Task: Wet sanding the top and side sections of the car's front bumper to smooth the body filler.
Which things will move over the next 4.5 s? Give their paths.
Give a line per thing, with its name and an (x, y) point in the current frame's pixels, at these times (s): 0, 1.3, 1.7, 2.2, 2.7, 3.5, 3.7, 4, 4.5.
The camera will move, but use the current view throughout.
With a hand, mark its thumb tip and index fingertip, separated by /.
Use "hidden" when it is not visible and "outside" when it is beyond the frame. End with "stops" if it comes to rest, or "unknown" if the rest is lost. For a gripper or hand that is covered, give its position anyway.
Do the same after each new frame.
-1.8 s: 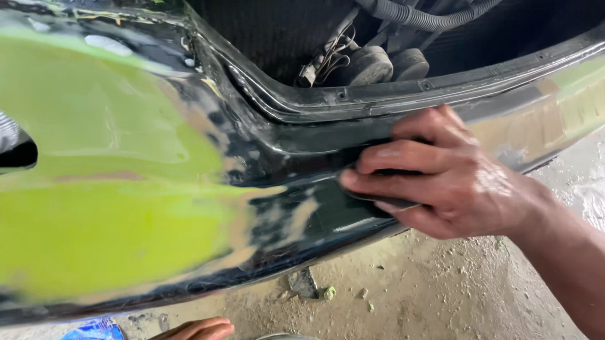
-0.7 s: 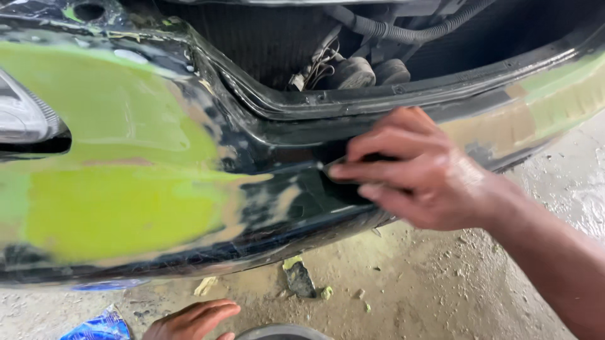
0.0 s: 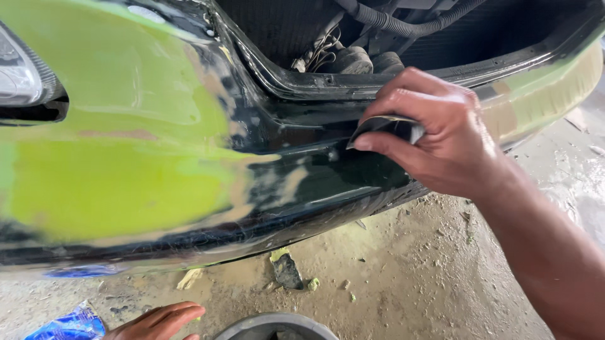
dark folded sandpaper sheet: (388, 127) (375, 121) (361, 128) (355, 132) (363, 131) (408, 117) (378, 119) (373, 126) (369, 136)
left hand: outside/(206, 305) (196, 336)/(201, 309) outside/(203, 301) outside/(203, 301) (223, 327)/(228, 298) (332, 249)/(360, 154) (313, 259)/(324, 176) (277, 322)/(283, 297) outside/(262, 300)
right hand: (353, 142)/(363, 126) (335, 140)/(358, 129) (321, 149)/(349, 142) (315, 151)/(338, 141) (326, 146)/(347, 136) (375, 136)/(392, 126) (350, 121)/(376, 116) (339, 132)/(363, 128) (337, 152)/(353, 143)

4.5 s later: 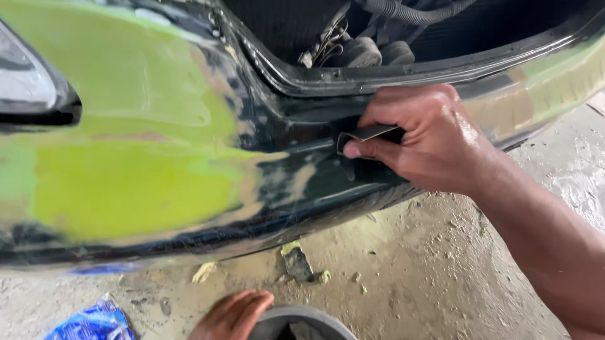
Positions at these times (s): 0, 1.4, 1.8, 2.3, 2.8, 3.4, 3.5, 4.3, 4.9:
dark folded sandpaper sheet: (373, 133) (353, 116) (343, 116) (326, 126) (332, 124) (338, 124) (348, 124) (497, 60) (401, 117)
left hand: outside/(273, 296) (289, 323)/(278, 288) (288, 335)/(275, 287) (292, 339)/(277, 287) (290, 334)/(277, 284) (287, 339)/(273, 284) (290, 335)/(274, 284) (369, 144)/outside (299, 153)/outside
right hand: (341, 151)/(358, 141) (316, 129)/(352, 124) (304, 129)/(342, 121) (293, 124)/(332, 124) (298, 119)/(333, 117) (303, 120)/(339, 119) (317, 121)/(353, 120) (447, 71)/(459, 50) (366, 132)/(382, 122)

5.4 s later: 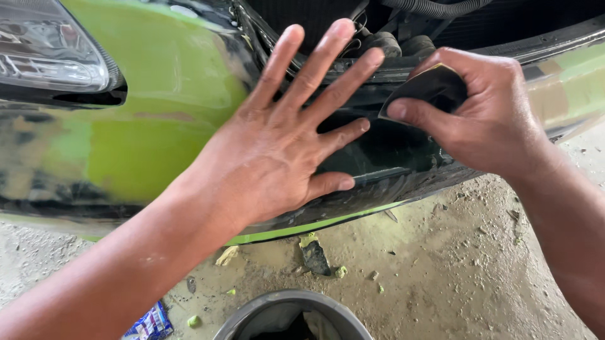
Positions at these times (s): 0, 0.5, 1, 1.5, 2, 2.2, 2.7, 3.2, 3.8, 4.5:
dark folded sandpaper sheet: (430, 91) (369, 100) (356, 99) (332, 110) (326, 119) (322, 116) (315, 121) (326, 105) (332, 120) (324, 113)
left hand: (351, 190)/(372, 122) (292, 219)/(295, 142) (264, 235)/(238, 160) (264, 228)/(235, 153) (253, 229)/(229, 158) (256, 223)/(237, 153) (246, 208)/(228, 153) (253, 206)/(238, 147) (241, 203)/(230, 149) (241, 193)/(229, 145)
right hand: (387, 106)/(413, 97) (334, 109)/(356, 96) (321, 108)/(356, 103) (298, 109)/(322, 111) (296, 126)/(325, 126) (287, 125)/(312, 126) (281, 124)/(307, 127) (289, 113)/(322, 113) (298, 118)/(326, 121) (291, 107)/(329, 118)

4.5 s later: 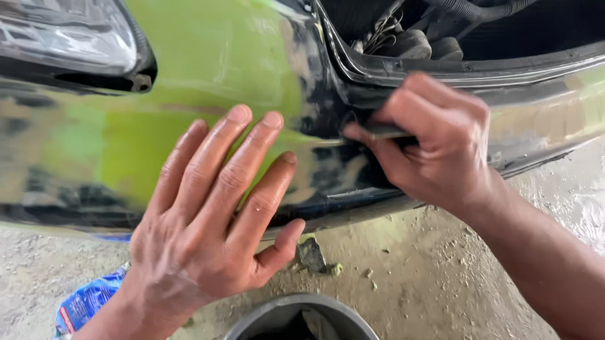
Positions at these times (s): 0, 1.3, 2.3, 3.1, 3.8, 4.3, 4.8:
dark folded sandpaper sheet: (383, 131) (393, 122) (393, 98) (480, 133) (380, 139) (376, 128) (382, 129)
left hand: (301, 216)/(287, 162) (304, 223)/(288, 168) (319, 209)/(279, 131) (367, 144)/outside (301, 142)/(189, 36) (295, 136)/(194, 35) (293, 144)/(190, 39)
right hand: (348, 122)/(387, 136) (352, 125)/(385, 131) (343, 108)/(389, 113) (434, 149)/(449, 136) (345, 133)/(373, 135) (336, 125)/(374, 132) (343, 124)/(379, 126)

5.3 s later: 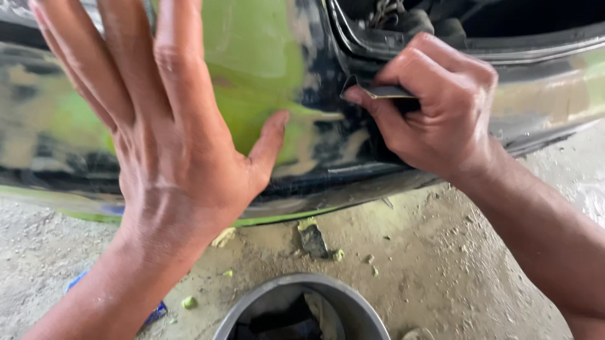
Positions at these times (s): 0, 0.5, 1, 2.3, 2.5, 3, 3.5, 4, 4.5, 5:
dark folded sandpaper sheet: (388, 93) (543, 44) (482, 103) (528, 168) (488, 212) (424, 302) (566, 196) (381, 131) (370, 130) (373, 130)
left hand: (284, 112)/outside (377, 122)/outside (365, 103)/outside (356, 203)/(377, 100) (365, 219)/(358, 133) (390, 294)/(398, 304) (375, 223)/(402, 110) (299, 189)/(287, 123) (285, 180)/(280, 127) (286, 178)/(278, 132)
right hand: (345, 85)/(382, 91) (489, 47)/(523, 24) (430, 118)/(452, 105) (586, 110)/(496, 108) (508, 158)/(478, 153) (452, 332)/(438, 272) (604, 220)/(535, 162) (386, 156)/(360, 104) (374, 142)/(353, 107) (375, 148)/(351, 122)

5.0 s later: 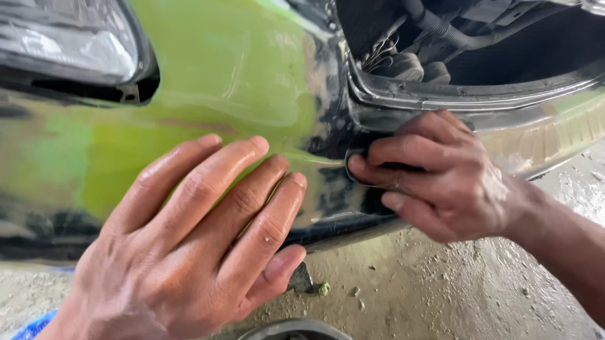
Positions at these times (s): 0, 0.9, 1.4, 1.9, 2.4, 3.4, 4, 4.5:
dark folded sandpaper sheet: (383, 175) (405, 112) (557, 194) (535, 204) (406, 196) (387, 182) (396, 181) hidden
left hand: (302, 240)/(291, 185) (314, 248)/(296, 178) (387, 147)/outside (358, 144)/outside (296, 150)/outside (311, 186)/(268, 82) (319, 215)/(286, 112) (348, 254)/(365, 132)
right hand: (384, 194)/(359, 166) (400, 124)/(381, 98) (554, 209)/(526, 155) (537, 216)/(492, 170) (398, 173)/(368, 156) (395, 163)/(353, 154) (403, 169)/(360, 153) unknown

